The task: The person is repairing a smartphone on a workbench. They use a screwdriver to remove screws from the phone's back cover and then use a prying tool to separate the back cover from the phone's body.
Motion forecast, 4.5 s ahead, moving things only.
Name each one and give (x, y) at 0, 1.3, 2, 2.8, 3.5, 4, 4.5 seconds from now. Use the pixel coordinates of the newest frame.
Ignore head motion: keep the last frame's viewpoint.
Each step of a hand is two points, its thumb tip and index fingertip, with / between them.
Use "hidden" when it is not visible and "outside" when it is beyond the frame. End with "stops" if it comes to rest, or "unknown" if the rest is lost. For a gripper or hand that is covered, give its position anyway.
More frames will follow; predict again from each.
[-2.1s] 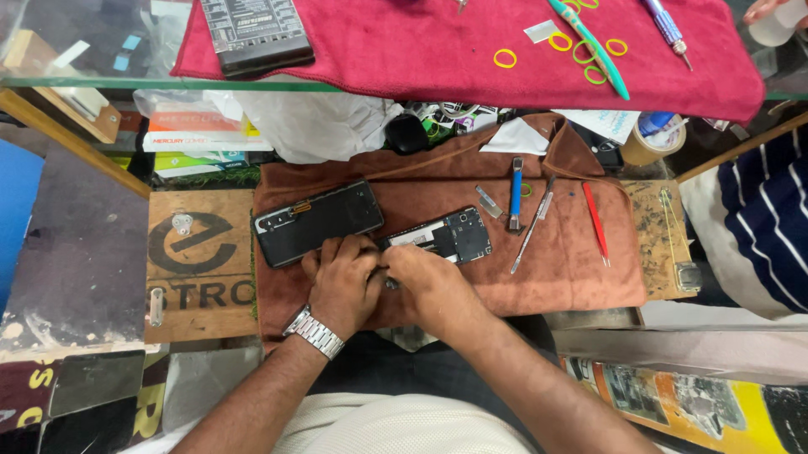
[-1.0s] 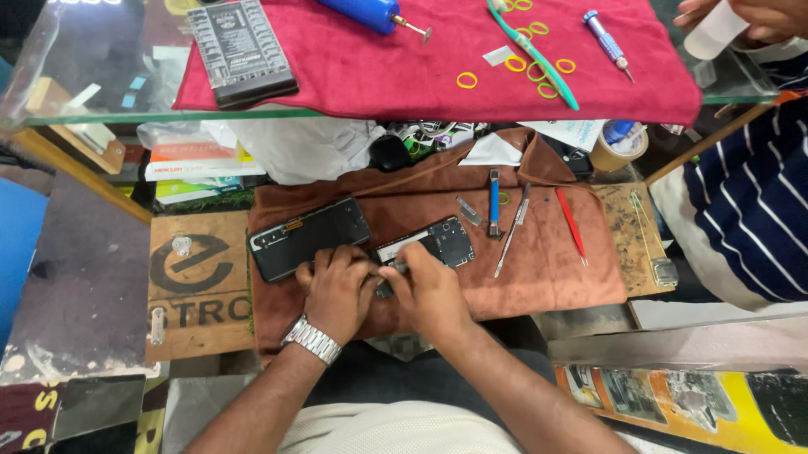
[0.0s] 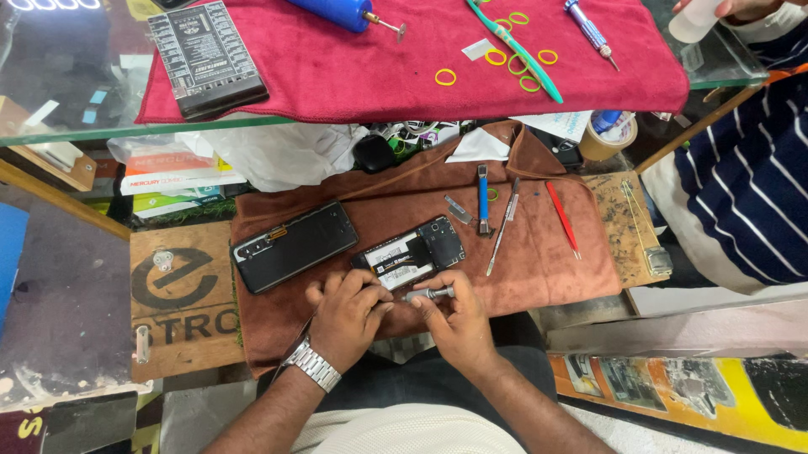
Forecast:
silver precision screwdriver: (429, 294) (488, 223) hidden hidden hidden hidden hidden
left hand: (390, 306)/(388, 301) (392, 308)/(355, 257) (392, 310)/(355, 258) (392, 310)/(356, 258) (357, 283)/(330, 248) (330, 242)/(329, 240) (337, 237)/(332, 237)
right hand: (416, 301)/(424, 287) (477, 221)/(505, 204) (448, 236)/(436, 212) (445, 216)/(442, 202) (445, 211)/(460, 213) (444, 218)/(449, 201) (443, 214)/(451, 212)

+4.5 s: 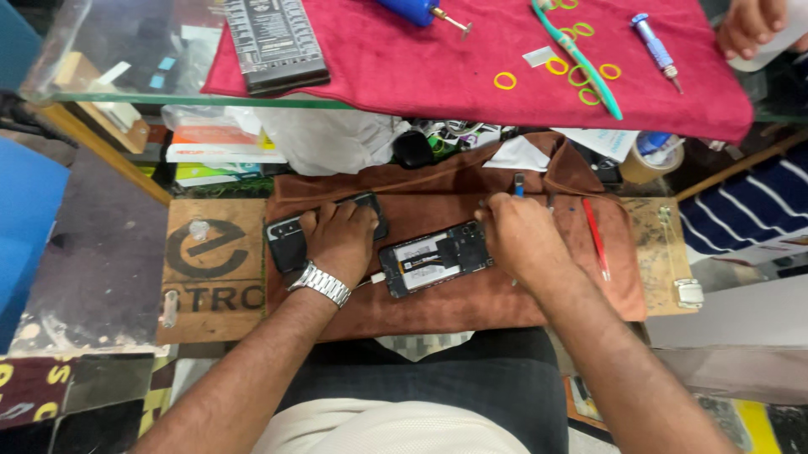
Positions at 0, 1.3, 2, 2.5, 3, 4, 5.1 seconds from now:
opened black smartphone with exposed battery: (436, 259) (436, 259) (436, 259) (436, 259) (436, 259) (472, 221) (424, 256)
silver precision screwdriver: hidden hidden hidden (503, 220) (526, 351) (537, 353) hidden
dark charging cable with white plug: (365, 282) (376, 274) (375, 275) (373, 275) (362, 284) hidden (413, 381)
left hand: (374, 224)/(369, 224) (372, 278)/(364, 274) (369, 281)/(366, 275) (369, 278)/(365, 273) (362, 233)/(359, 226) (456, 235)/(468, 221) (356, 212)/(429, 208)
right hand: (482, 212)/(491, 212) (477, 223)/(480, 204) (477, 225)/(475, 209) (505, 215)/(520, 205) (530, 304)/(538, 288) (526, 298)/(523, 286) (428, 324)/(441, 262)

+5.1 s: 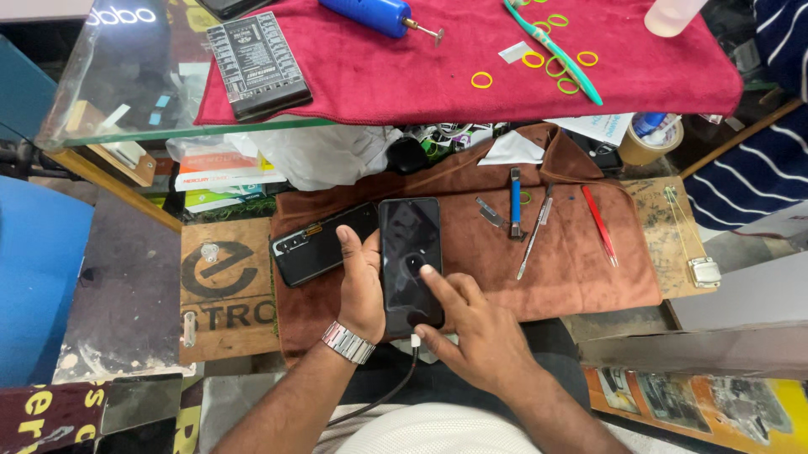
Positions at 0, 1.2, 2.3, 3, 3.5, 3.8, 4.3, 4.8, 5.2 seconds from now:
silver precision screwdriver: hidden (521, 293) (520, 297) (449, 259) (407, 253) (406, 253) (386, 254) (369, 255) hidden
dark charging cable with white plug: (394, 391) (325, 314) (287, 362) stops
left hand: (339, 228)/(413, 217) (443, 280)/(459, 243) (352, 248)/(354, 243) (370, 268)/(368, 266) (367, 276)/(361, 273) (369, 277)/(366, 275) (376, 285)/(372, 265) (372, 286)/(363, 262) (342, 237)/(340, 230)
right hand: (420, 332)/(428, 269) (538, 285)/(547, 289) (502, 295)/(522, 275) (448, 257)/(464, 246) (405, 252)/(419, 242) (403, 258)/(416, 242) (384, 255)/(392, 241) (364, 254)/(367, 230) (360, 258)/(362, 239)

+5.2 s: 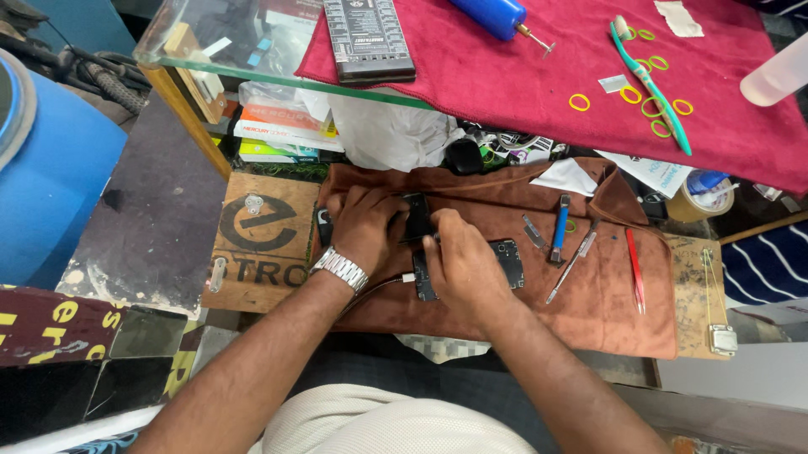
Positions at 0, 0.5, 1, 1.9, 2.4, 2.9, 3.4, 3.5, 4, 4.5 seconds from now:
left hand: (402, 217)/(402, 210) (410, 203)/(410, 200) (404, 204)/(399, 188) (420, 296)/(416, 293) stops
right hand: (428, 240)/(436, 223) (421, 236)/(435, 231) (424, 234)/(429, 220) (420, 246)/(423, 234) (418, 238)/(441, 233) (428, 239)/(427, 220) (419, 244)/(428, 236) (416, 240)/(438, 238) (418, 231)/(436, 234) (429, 252)/(422, 233)

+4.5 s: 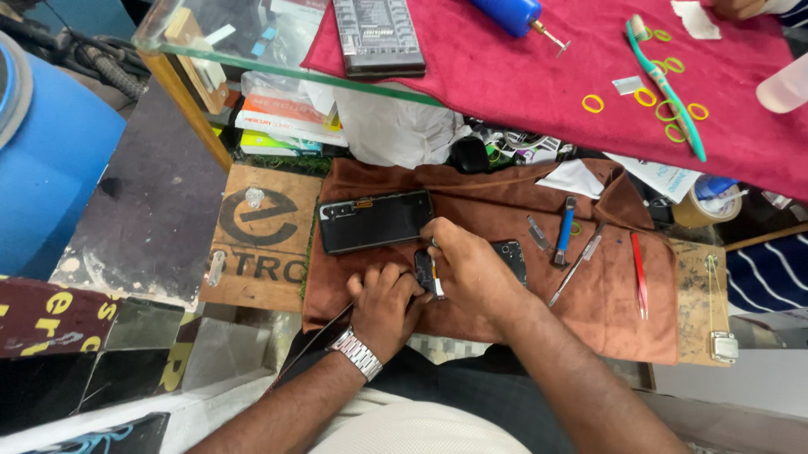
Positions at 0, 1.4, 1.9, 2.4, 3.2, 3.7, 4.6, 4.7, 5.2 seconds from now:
silver precision screwdriver: hidden hidden hidden (482, 285) (476, 284) (474, 287) (448, 294) (450, 292) hidden
left hand: (426, 296)/(419, 292) (425, 298)/(419, 292) (426, 299)/(418, 292) (430, 298)/(427, 292) (434, 301)/(430, 294) (435, 302)/(430, 295) (433, 312)/(430, 292) (434, 310)/(431, 279) (446, 301)/(435, 257)
right hand: (438, 257)/(431, 237) (435, 259)/(427, 236) (426, 239)/(440, 234) (471, 282)/(492, 277) (466, 287)/(482, 275) (460, 288)/(476, 284) (451, 302)/(446, 284) (442, 301)/(453, 286) (451, 291)/(465, 270)

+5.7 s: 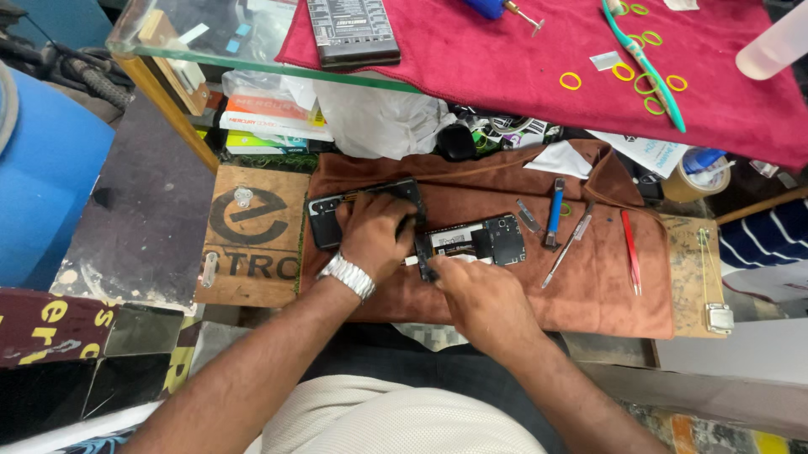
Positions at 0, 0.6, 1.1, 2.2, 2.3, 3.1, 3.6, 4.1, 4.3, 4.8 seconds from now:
left hand: (413, 229)/(411, 212) (413, 207)/(412, 201) (411, 205)/(403, 189) (417, 213)/(407, 210) (415, 228)/(411, 223) (412, 268)/(414, 257) (413, 266)/(414, 253) (417, 268)/(414, 253) (416, 269)/(415, 252) (412, 270)/(416, 261)
right hand: (439, 285)/(438, 260) (435, 281)/(431, 267) (431, 275)/(443, 258) (438, 273)/(445, 252) (445, 294)/(432, 268) (434, 282)/(434, 255) (442, 283)/(430, 260) (434, 279)/(426, 261) (435, 274)/(439, 258) (435, 269)/(445, 259)

